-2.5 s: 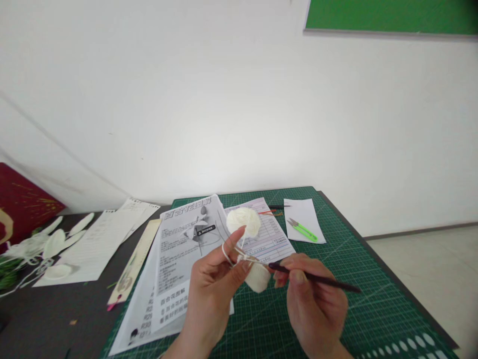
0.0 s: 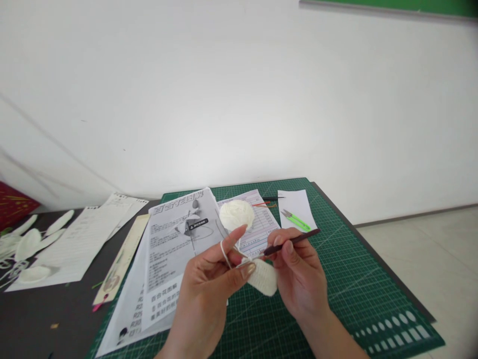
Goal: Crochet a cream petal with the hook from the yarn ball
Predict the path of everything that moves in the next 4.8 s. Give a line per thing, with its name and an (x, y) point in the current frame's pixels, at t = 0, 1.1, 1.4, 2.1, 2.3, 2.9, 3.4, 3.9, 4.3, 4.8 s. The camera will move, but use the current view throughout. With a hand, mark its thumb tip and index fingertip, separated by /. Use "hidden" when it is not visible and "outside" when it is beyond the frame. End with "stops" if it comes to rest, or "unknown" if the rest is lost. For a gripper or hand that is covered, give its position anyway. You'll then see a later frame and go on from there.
dark-handled crochet hook: (281, 247) (274, 280) (270, 285) (258, 274) (257, 274) (283, 303) (285, 294) (253, 285) (261, 297) (266, 301)
cream crocheted petal: (263, 277) (256, 267) (257, 265) (256, 258) (255, 256) (256, 254) (253, 259) (250, 257) (245, 252) (257, 264)
left hand: (253, 260)/(242, 229) (248, 257)/(239, 246) (248, 257)/(239, 248) (253, 263)/(246, 260) (246, 260)/(235, 234) (244, 258)/(220, 219) (246, 266)/(221, 218) (239, 266)/(209, 229) (235, 284)/(211, 264) (245, 284)/(209, 236)
right hand: (287, 241)/(283, 243) (281, 306)/(285, 293) (269, 313)/(279, 295) (270, 302)/(257, 292) (269, 293)/(260, 286) (270, 292)/(258, 288) (271, 289)/(261, 292) (262, 311)/(248, 306) (271, 326)/(256, 323) (280, 334)/(262, 324)

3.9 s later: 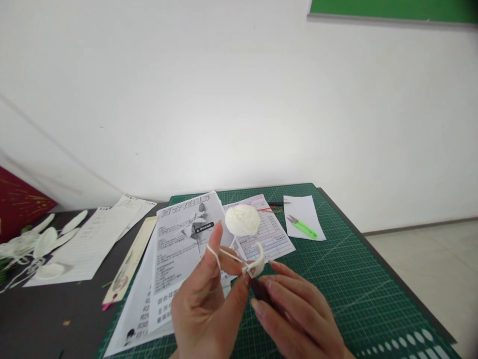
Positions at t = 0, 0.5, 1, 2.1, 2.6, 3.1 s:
dark-handled crochet hook: (261, 292) (269, 305) (274, 309) (277, 282) (270, 278) (267, 278)
cream crocheted petal: (258, 263) (254, 258) (266, 271) hidden hidden hidden
left hand: (247, 272)/(218, 234) (243, 290)/(223, 270) (253, 291)/(219, 242) unknown
right hand: (270, 320)/(256, 314) (279, 335)/(264, 331) (289, 344)/(271, 333) (296, 294)/(292, 289) (283, 280)/(277, 273) (277, 272)/(272, 274)

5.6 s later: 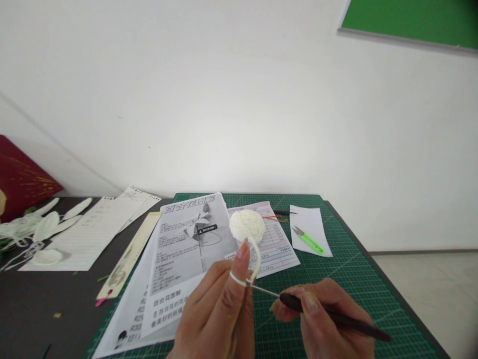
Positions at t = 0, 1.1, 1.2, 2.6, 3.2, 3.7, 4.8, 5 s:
dark-handled crochet hook: (321, 312) (317, 292) (315, 292) (298, 286) (308, 301) (317, 306) (316, 324) (311, 324)
cream crocheted petal: (256, 261) (262, 265) (261, 264) (264, 262) (261, 265) (264, 267) (260, 265) (259, 266)
left hand: (245, 289)/(247, 249) (255, 284)/(269, 243) (254, 284)/(266, 242) (249, 285)/(257, 250) (246, 292)/(252, 260) (247, 290)/(263, 257) (250, 285)/(264, 251) (249, 284)/(265, 248)
right hand: (302, 291)/(293, 301) (306, 275)/(299, 298) (305, 274)/(298, 297) (307, 272)/(299, 289) (315, 288)/(307, 305) (322, 292)/(312, 303) (312, 317)/(297, 311) (302, 321)/(294, 312)

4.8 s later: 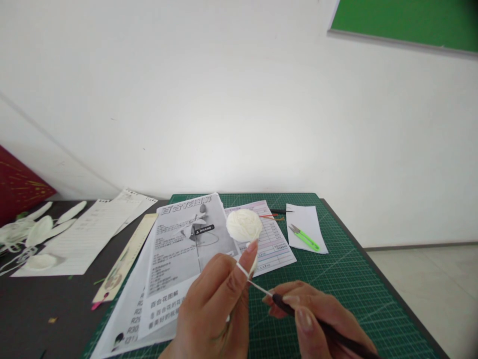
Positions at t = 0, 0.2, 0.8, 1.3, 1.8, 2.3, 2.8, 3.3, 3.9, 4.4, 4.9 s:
dark-handled crochet hook: (308, 319) (302, 320) (313, 297) (307, 317) (269, 303) (265, 314) (268, 306) (266, 298) (268, 316) (291, 315) (264, 298)
cream crocheted petal: (254, 264) (253, 265) (256, 263) (249, 265) (250, 267) (251, 268) (249, 266) (250, 263) (264, 275) (262, 267) (263, 273)
left hand: (245, 283)/(257, 249) (244, 283)/(258, 247) (243, 278)/(253, 236) (241, 281)/(256, 242) (239, 277)/(259, 242) (238, 278)/(252, 237) (235, 280)/(252, 247) (239, 273)/(256, 238) (246, 281)/(240, 240) (248, 280)/(223, 239) (253, 269)/(242, 247)
right hand: (303, 312)/(290, 307) (295, 317)/(287, 308) (307, 294)/(296, 290) (296, 317)/(285, 307) (276, 332)/(267, 319) (267, 337)/(259, 332) (281, 336)/(275, 325) (278, 322)/(268, 314) (278, 332)/(269, 318) (282, 315)/(277, 301) (268, 322)/(258, 318)

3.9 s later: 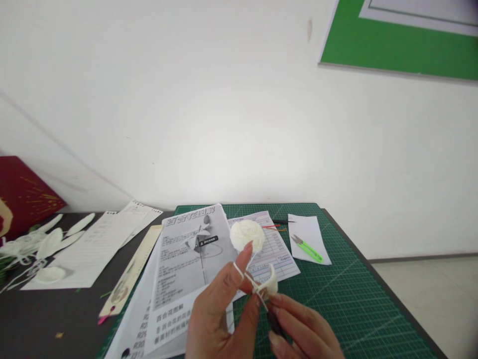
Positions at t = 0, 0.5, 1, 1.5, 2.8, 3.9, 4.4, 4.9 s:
dark-handled crochet hook: (275, 322) (297, 320) (270, 305) (278, 304) (323, 333) (329, 329) (311, 331) (295, 321)
cream crocheted petal: (270, 282) (268, 275) (269, 281) (266, 267) (262, 312) (262, 320) (272, 293) (282, 292)
left hand: (253, 289)/(247, 249) (255, 288)/(232, 248) (260, 277)/(249, 256) (255, 283)/(249, 245) (258, 301)/(255, 299) (264, 307)/(260, 295) (265, 283)/(246, 236) (270, 287)/(247, 237)
right hand: (284, 339)/(276, 324) (288, 321)/(283, 306) (275, 329)/(265, 325) (288, 324)/(280, 316) (312, 331)/(298, 326) (311, 325)/(303, 316) (301, 323)/(297, 315) unknown

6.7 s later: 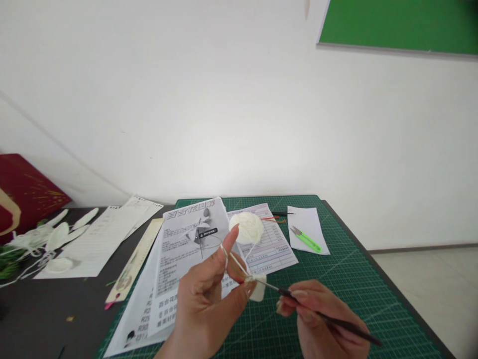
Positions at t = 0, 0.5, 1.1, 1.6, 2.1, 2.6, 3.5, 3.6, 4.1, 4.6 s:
dark-handled crochet hook: (314, 311) (302, 285) (294, 283) (294, 283) (296, 304) (285, 317) (271, 301) (273, 300) (301, 305) (308, 310)
cream crocheted petal: (257, 288) (262, 282) (258, 274) (261, 272) (262, 262) (267, 269) (263, 267) (261, 266) (256, 270) (253, 287)
left hand: (252, 280)/(234, 231) (258, 274)/(236, 228) (252, 275)/(238, 230) (251, 272)/(225, 228) (252, 274)/(215, 240) (255, 273)/(221, 229) (250, 282)/(222, 240) (249, 283)/(222, 242) (245, 280)/(220, 238) (249, 283)/(224, 231)
right hand: (302, 312)/(301, 302) (299, 289)/(300, 280) (289, 284)/(291, 276) (288, 285)/(289, 279) (279, 303)/(280, 296) (274, 308)/(273, 299) (277, 328)/(274, 318) (275, 323)/(274, 315) (297, 311)/(299, 298) (299, 310)/(298, 301)

